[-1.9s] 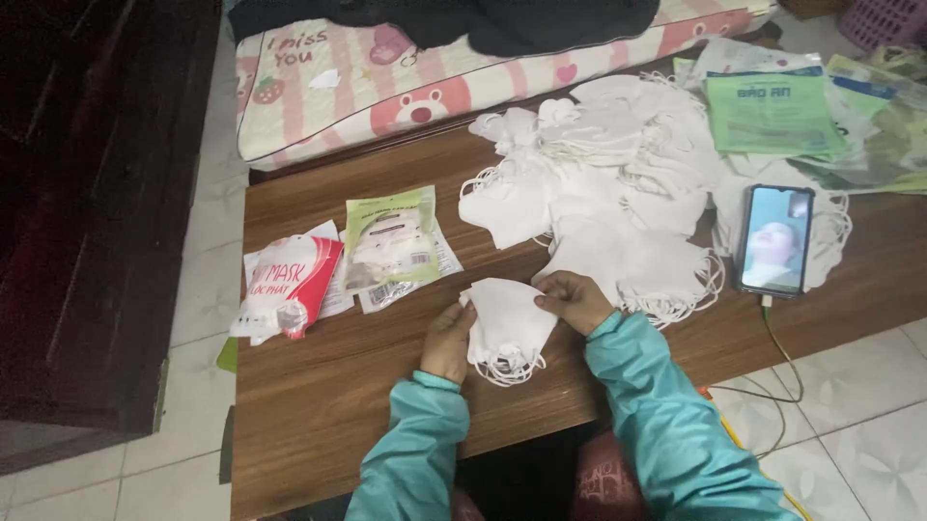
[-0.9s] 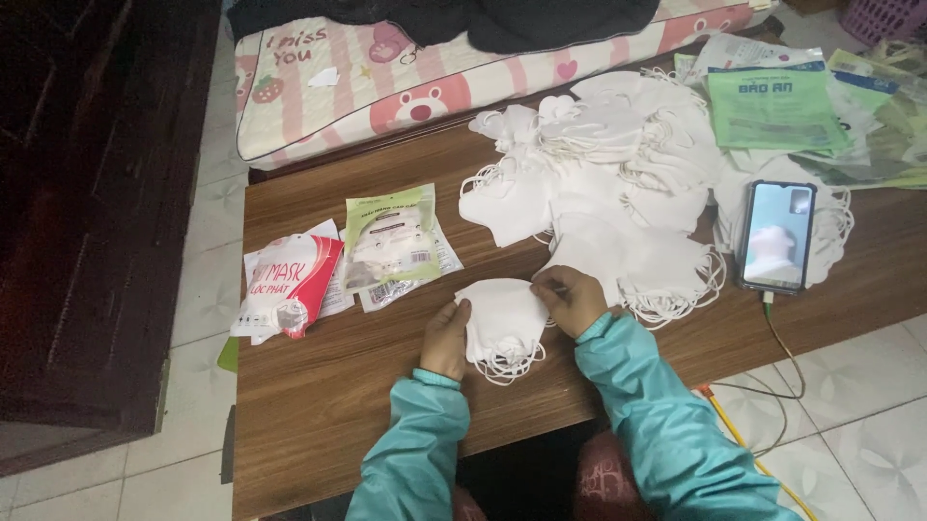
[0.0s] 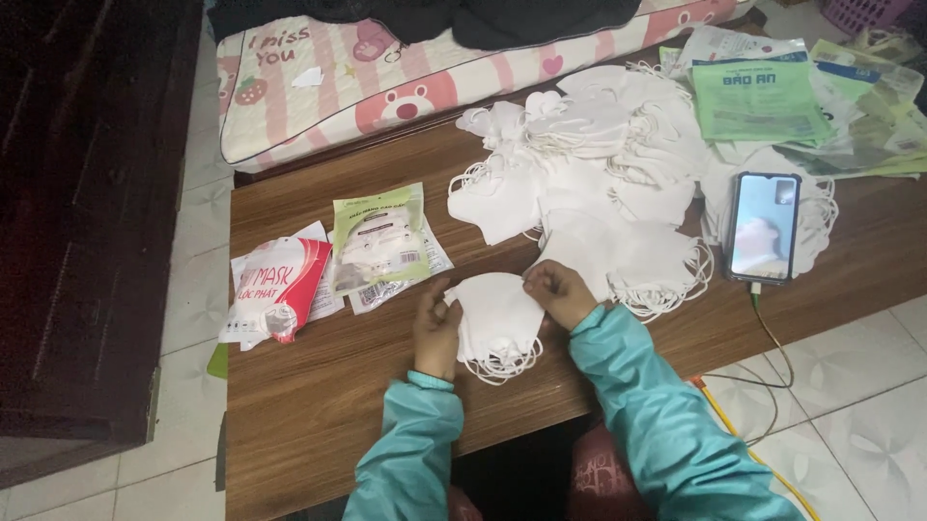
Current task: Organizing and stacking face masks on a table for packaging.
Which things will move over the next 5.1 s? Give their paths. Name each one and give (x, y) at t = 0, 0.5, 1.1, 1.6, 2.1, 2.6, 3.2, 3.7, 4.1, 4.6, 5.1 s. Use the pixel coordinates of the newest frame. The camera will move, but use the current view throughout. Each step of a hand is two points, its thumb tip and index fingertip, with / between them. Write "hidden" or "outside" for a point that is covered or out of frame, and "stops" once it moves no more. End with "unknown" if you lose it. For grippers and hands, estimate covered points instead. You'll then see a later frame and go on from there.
stack of white face masks: (495, 318) (493, 326) (491, 328) (475, 329) (484, 337) (479, 330) (498, 335) (506, 314) (544, 266) stops
stack of white face masks: hidden hidden hidden hidden hidden hidden (440, 298) (428, 301) (466, 313) (474, 319) (480, 311)
white face mask: hidden (576, 253) (565, 273) (545, 292) (497, 318) hidden hidden hidden hidden hidden hidden
white face mask: hidden hidden hidden hidden hidden hidden hidden hidden hidden (565, 263) (486, 300)
left hand: (456, 303)/(445, 278) (462, 297)/(457, 291) (454, 301)/(455, 293) (442, 297)/(443, 290) (448, 298)/(459, 299) (435, 294)/(451, 293) (395, 291)/(391, 289) (394, 292)/(396, 290) (427, 295)/(423, 293) (441, 300)/(435, 297) (441, 296)/(433, 294)
right hand: (525, 286)/(526, 282) (520, 294)/(519, 291) (586, 275)/(590, 259) (563, 267)/(566, 252) (513, 296)/(512, 283) (553, 260)/(551, 251) (496, 301)/(511, 274) (528, 312)/(536, 271) (584, 270)/(606, 232) (596, 249)/(602, 237) (512, 288)/(515, 283)

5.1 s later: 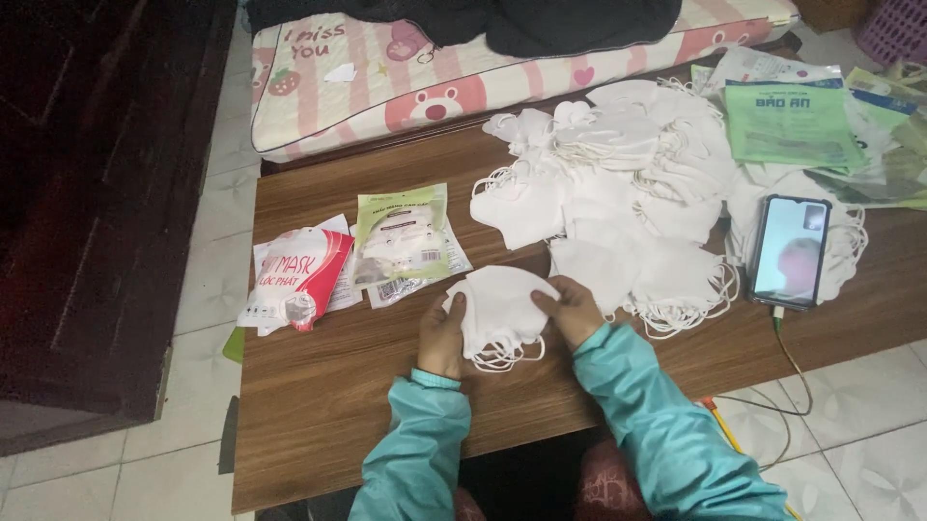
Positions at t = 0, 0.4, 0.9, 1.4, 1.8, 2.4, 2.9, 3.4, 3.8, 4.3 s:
white face mask: hidden hidden (586, 273) (520, 306) (495, 314) hidden hidden hidden hidden hidden
white face mask: hidden hidden hidden hidden hidden (583, 266) (504, 319) (502, 318) hidden hidden
white face mask: hidden hidden hidden hidden hidden hidden hidden (584, 273) (590, 265) (537, 291)
left hand: (463, 295)/(454, 292) (466, 301)/(452, 288) (472, 308)/(475, 295) (475, 299)/(469, 293) (471, 305)/(453, 280) (474, 305)/(470, 290) (479, 303)/(469, 293) (475, 309)/(472, 292) (476, 309)/(472, 292) (470, 299)/(472, 296)
right hand: (534, 292)/(537, 287) (566, 276)/(572, 260) (617, 267)/(629, 257) (543, 292)/(549, 283) (579, 274)/(592, 254) (614, 261)/(621, 256) (519, 306)/(525, 296) (609, 283)/(629, 262) (629, 268)/(636, 261) (578, 278)/(573, 270)

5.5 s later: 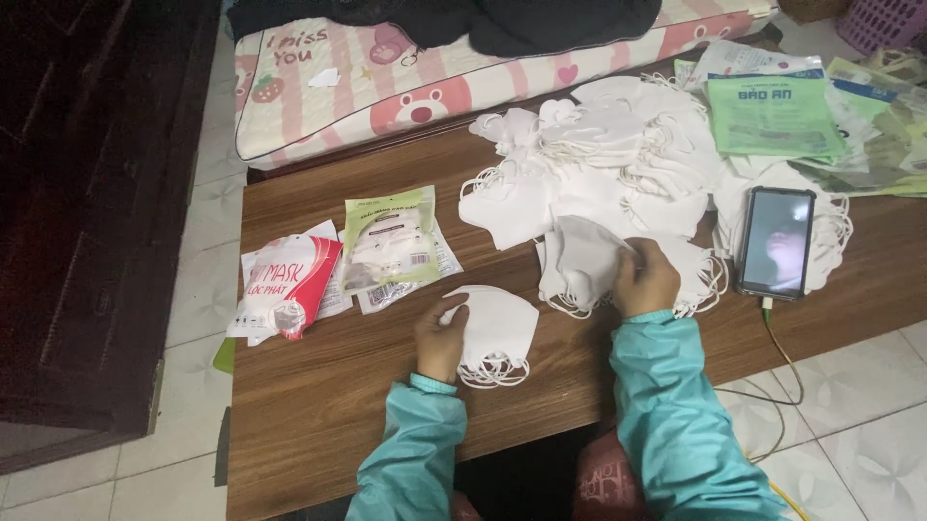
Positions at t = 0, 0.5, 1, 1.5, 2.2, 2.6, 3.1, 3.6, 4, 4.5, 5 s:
white face mask: (584, 256) (500, 323) (500, 325) hidden hidden hidden hidden hidden hidden hidden hidden
white face mask: hidden hidden (578, 269) (572, 251) (498, 320) hidden hidden hidden hidden hidden hidden
white face mask: hidden hidden hidden hidden hidden (571, 264) (497, 314) (500, 322) hidden hidden hidden
white face mask: hidden hidden hidden hidden hidden hidden hidden (587, 254) (594, 245) (593, 241) (501, 316)
right hand: (625, 251)/(628, 244) (520, 312)/(524, 299) (611, 274)/(623, 263) (608, 256)/(613, 245) (586, 268)/(597, 253) (600, 263)/(609, 255) (522, 301)/(528, 291) (619, 257)/(632, 247) (640, 247)/(643, 240) (643, 243)/(647, 232) (569, 271)/(572, 259)

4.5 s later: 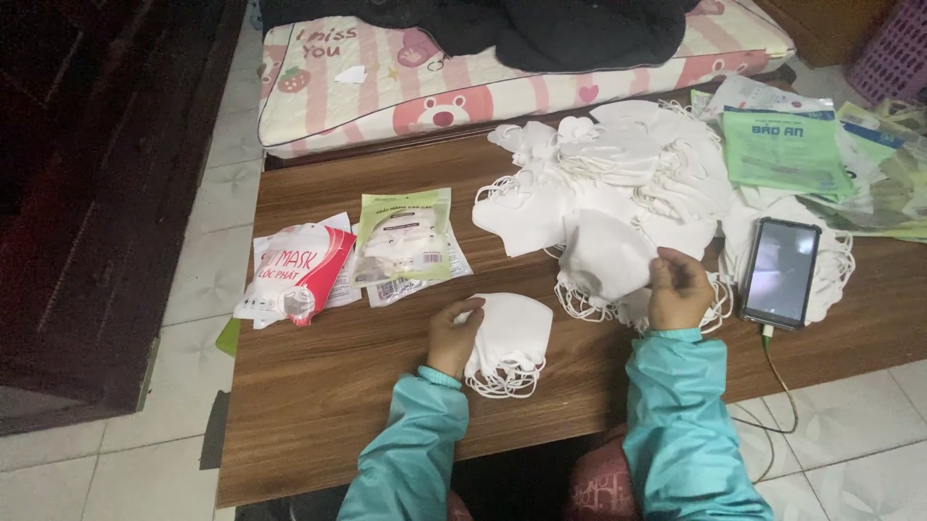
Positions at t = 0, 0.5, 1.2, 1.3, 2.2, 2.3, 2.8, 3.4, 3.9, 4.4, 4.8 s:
stack of white face masks: (510, 337) (510, 333) (512, 335) (512, 335) (501, 344) (501, 342) (505, 316) (508, 325) (505, 342) (502, 329) (502, 326)
white face mask: (610, 255) (513, 320) hidden hidden hidden hidden hidden hidden hidden hidden hidden
left hand: (482, 309)/(482, 300) (483, 307)/(474, 303) (485, 315)/(484, 302) (483, 313)/(483, 300) (470, 315)/(463, 299) (470, 304)/(472, 296) (458, 294)/(465, 289) (471, 297)/(479, 284) (491, 352)/(488, 282) (475, 308)/(471, 305) (473, 300)/(483, 304)
right hand: (660, 261)/(664, 250) (582, 282)/(586, 270) (658, 256)/(665, 252) (648, 262)/(654, 255) (514, 336)/(520, 292) (520, 327)/(525, 294) (511, 336)/(522, 303) (511, 333)/(521, 300) (517, 361)/(518, 317) (544, 306)/(539, 273) (542, 306)/(539, 272)

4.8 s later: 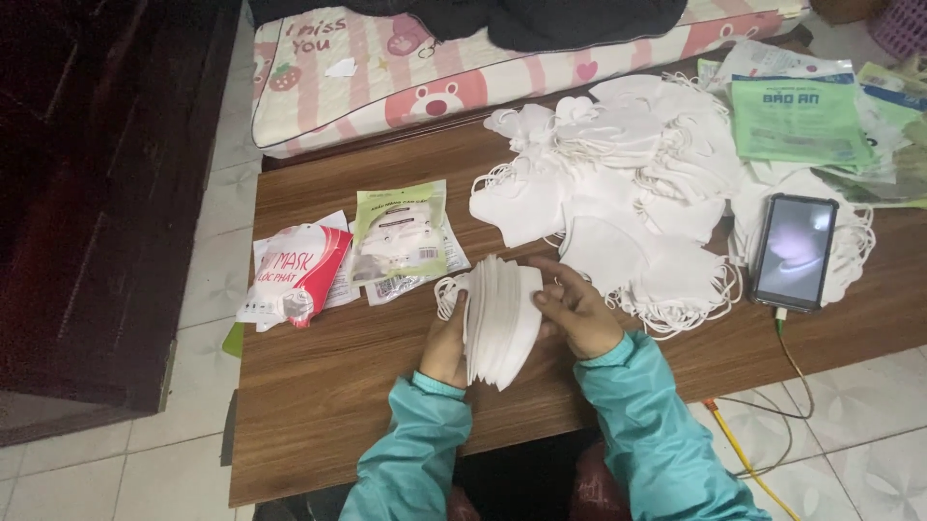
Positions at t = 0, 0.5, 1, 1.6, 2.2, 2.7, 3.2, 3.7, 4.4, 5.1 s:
right hand: (535, 297)/(533, 261) (522, 340)/(526, 256) (525, 323)/(522, 269) (528, 309)/(526, 280) (531, 304)/(522, 284) (532, 304)/(519, 285) (529, 301)/(516, 283) (530, 301)/(519, 280) (521, 302)/(517, 276) (522, 303)/(520, 274)

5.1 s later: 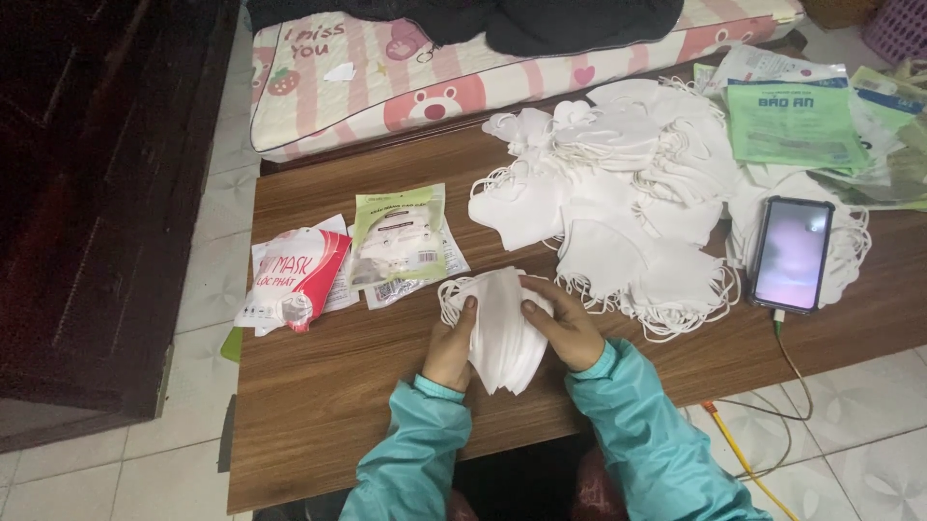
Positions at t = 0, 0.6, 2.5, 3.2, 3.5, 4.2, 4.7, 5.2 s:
stack of white face masks: (503, 327) (504, 326) (494, 310) (480, 299) (457, 293) (503, 312) (581, 287) (529, 331)
green Bao An mask bag: (795, 122) (795, 122) (795, 122) (823, 112) (771, 108) (488, 366) (490, 356) (465, 370)
left hand: (470, 302)/(476, 300) (479, 303)/(475, 307) (496, 335)/(491, 322) (489, 321)/(479, 307) (469, 314)/(457, 294) (514, 349)/(504, 329) (572, 359)/(541, 315) (516, 336)/(506, 326)
right hand: (521, 307)/(519, 278) (517, 323)/(530, 265) outside (771, 163)/(775, 156) (734, 143)/(737, 149) (512, 318)/(516, 299) (593, 287)/(597, 267) (531, 328)/(533, 313)

